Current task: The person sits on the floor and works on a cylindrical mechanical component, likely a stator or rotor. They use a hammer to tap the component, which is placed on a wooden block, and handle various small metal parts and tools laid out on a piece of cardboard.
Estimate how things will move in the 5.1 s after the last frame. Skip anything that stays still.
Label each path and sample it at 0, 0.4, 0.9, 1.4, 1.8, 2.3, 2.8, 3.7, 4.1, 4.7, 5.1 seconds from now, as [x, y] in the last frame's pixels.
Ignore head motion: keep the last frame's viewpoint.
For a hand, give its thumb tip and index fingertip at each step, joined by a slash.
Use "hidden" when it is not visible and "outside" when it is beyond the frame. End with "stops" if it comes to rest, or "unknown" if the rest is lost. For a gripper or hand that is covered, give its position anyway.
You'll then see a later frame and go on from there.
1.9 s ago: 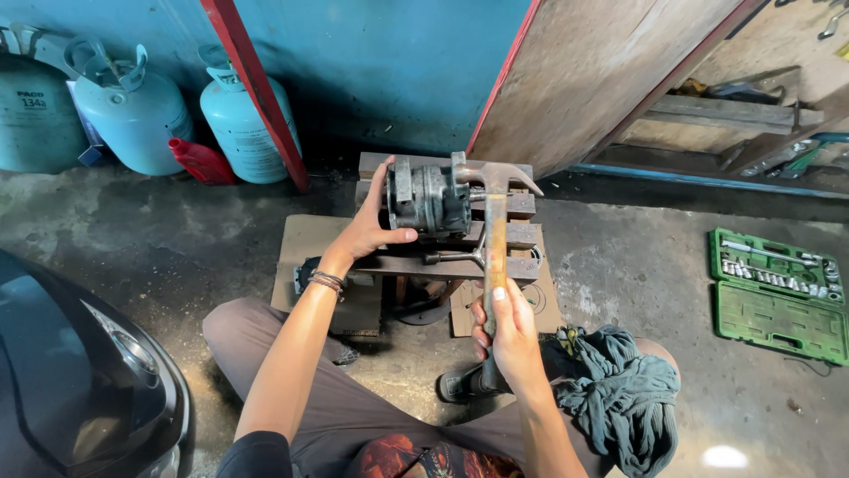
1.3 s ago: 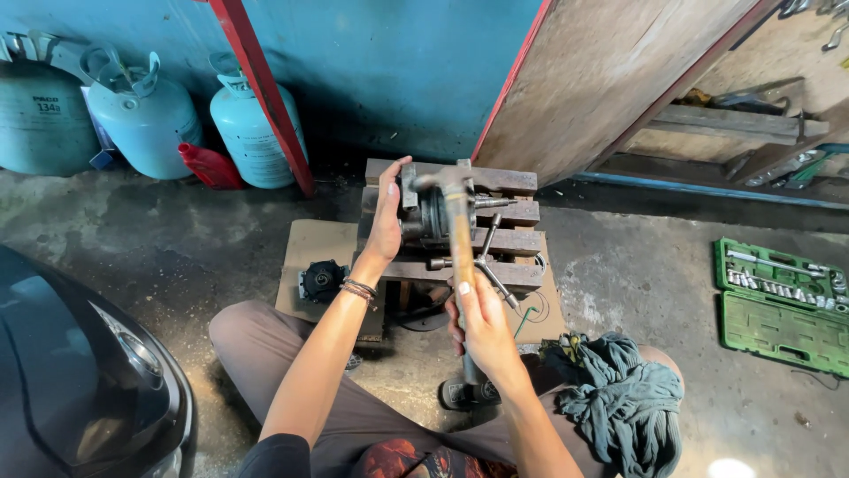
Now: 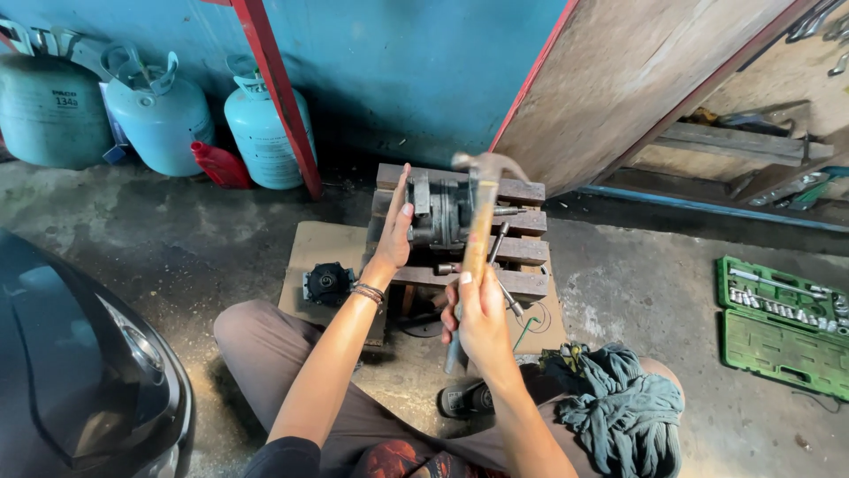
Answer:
claw hammer with wooden handle: [478, 239] [466, 238] [476, 235] [459, 239] [475, 243] [468, 272] [473, 264] [461, 281] [462, 281] [460, 280] [441, 299]
right hand: [470, 273]/[456, 266] [463, 269]/[451, 264] [472, 266]/[459, 262] [461, 273]/[446, 267] [470, 283]/[457, 277] [460, 315]/[455, 310] [465, 307]/[486, 273] [452, 317]/[442, 299] [452, 316]/[441, 299] [455, 314]/[442, 299] [437, 335]/[426, 323]

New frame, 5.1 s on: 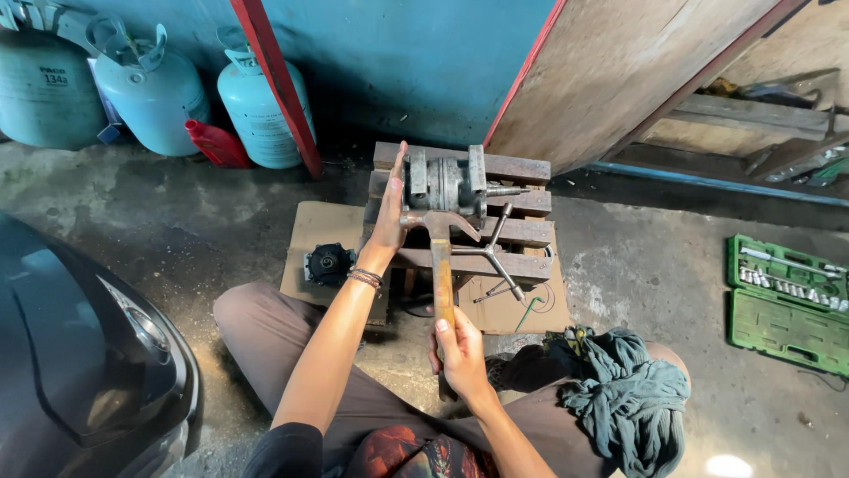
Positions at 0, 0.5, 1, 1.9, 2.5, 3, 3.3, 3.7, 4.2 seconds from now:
claw hammer with wooden handle: [443, 287] [444, 287] [444, 286] [448, 286] [455, 285] [465, 271] [461, 272] [451, 285] [446, 286]
left hand: [396, 179]/[405, 147] [397, 181]/[404, 147] [397, 181]/[405, 149] [397, 181]/[407, 148] [398, 176]/[406, 147] [421, 234]/[415, 152] stops
right hand: [439, 323]/[428, 311] [436, 322]/[426, 312] [435, 322]/[425, 312] [439, 322]/[429, 308] [445, 320]/[435, 305] [453, 306]/[444, 289] [452, 309]/[442, 293] [442, 320]/[432, 306] [438, 321]/[427, 307]

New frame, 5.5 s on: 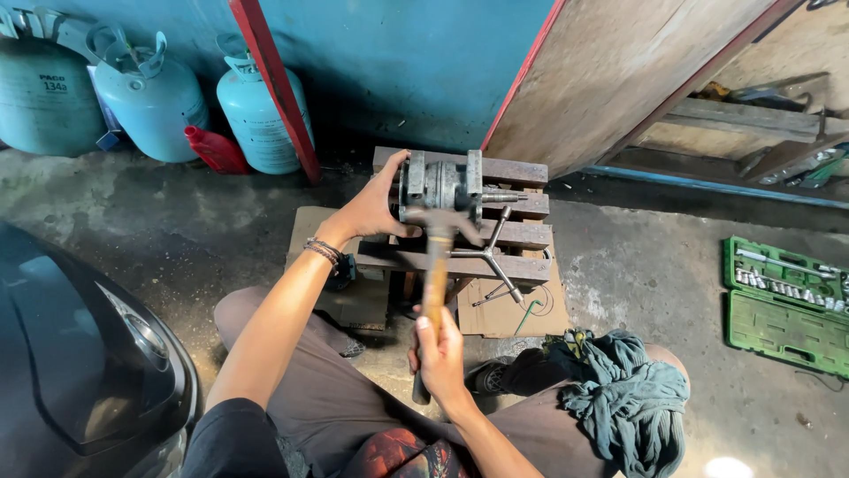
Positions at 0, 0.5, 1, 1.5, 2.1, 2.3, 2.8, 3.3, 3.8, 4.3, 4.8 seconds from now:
claw hammer with wooden handle: [434, 285] [441, 290] [443, 284] [435, 285] [476, 288] [481, 294] [463, 291] [446, 284] [438, 283] stops
right hand: [419, 321]/[413, 311] [426, 325]/[418, 315] [426, 319]/[420, 311] [422, 320]/[414, 310] [457, 323]/[451, 313] [464, 328]/[456, 316] [452, 326]/[445, 315] [433, 317]/[425, 308] [427, 318]/[419, 310] stops

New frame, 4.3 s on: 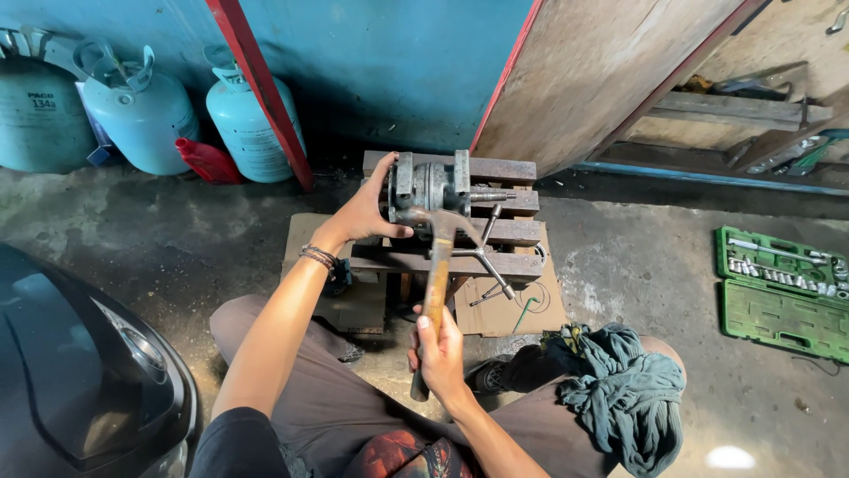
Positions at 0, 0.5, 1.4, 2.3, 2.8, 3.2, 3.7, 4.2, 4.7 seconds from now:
claw hammer with wooden handle: [435, 285] [429, 285] [450, 279] [517, 172] [492, 162] [508, 176] [450, 224] stops
left hand: [407, 235]/[396, 154] [402, 238]/[395, 154] [405, 236]/[395, 154] [408, 167]/[388, 172] [409, 174]/[391, 189] [414, 176]/[385, 183] [419, 185]/[405, 183] stops
right hand: [420, 319]/[413, 311] [418, 321]/[410, 313] [429, 310]/[428, 296] [483, 193]/[492, 205] [455, 190]/[477, 203] [495, 207]/[481, 218] [442, 247]/[436, 258] [435, 248]/[426, 252] [436, 248]/[426, 251]

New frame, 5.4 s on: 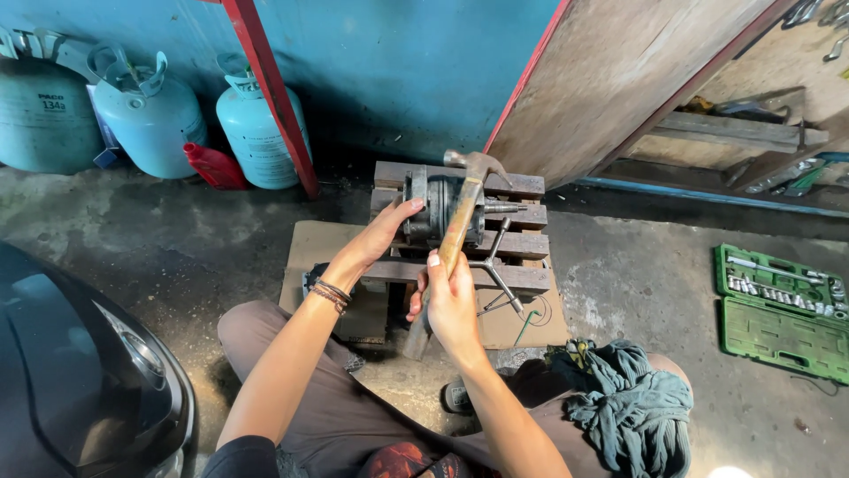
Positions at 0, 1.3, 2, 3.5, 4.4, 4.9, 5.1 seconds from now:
claw hammer with wooden handle: [454, 236] [440, 237] [445, 239] [497, 167] [512, 196] [517, 229] [470, 255]
left hand: [426, 200]/[418, 193] [427, 198]/[414, 191] [427, 197]/[412, 190] [436, 202]/[414, 201] [435, 259]/[409, 179] stops
right hand: [438, 255]/[429, 256] [424, 261]/[420, 257] [430, 263]/[425, 262] [455, 210]/[479, 200] [464, 253]/[494, 228] [498, 253]/[492, 268] [470, 278]/[462, 291]

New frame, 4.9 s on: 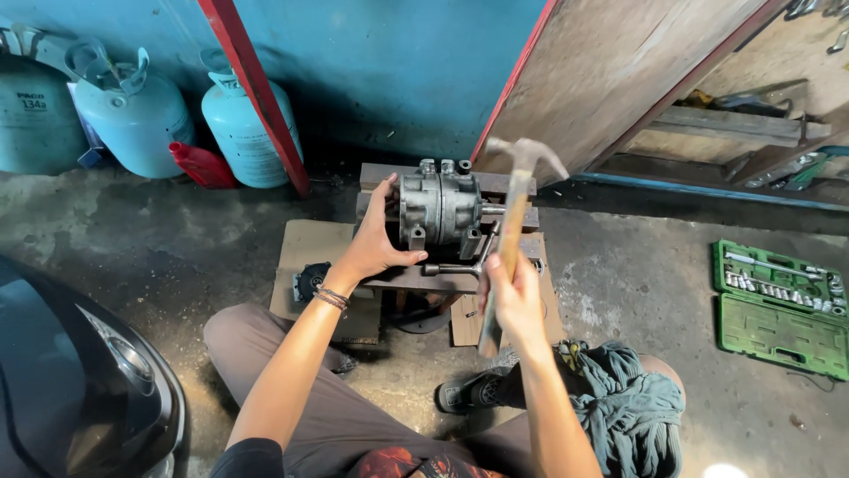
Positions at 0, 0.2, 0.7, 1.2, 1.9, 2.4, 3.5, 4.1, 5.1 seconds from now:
claw hammer with wooden handle: [511, 228] [464, 255] [462, 272] [452, 275] [452, 270] [449, 269] [448, 266] [467, 261] [449, 264]
right hand: [492, 253]/[486, 268] [464, 279]/[457, 292] [451, 297]/[445, 310] [447, 302]/[441, 311] [444, 295]/[438, 302] [445, 294]/[439, 302] [437, 292]/[436, 301] [455, 288]/[450, 295] [443, 289]/[438, 297]

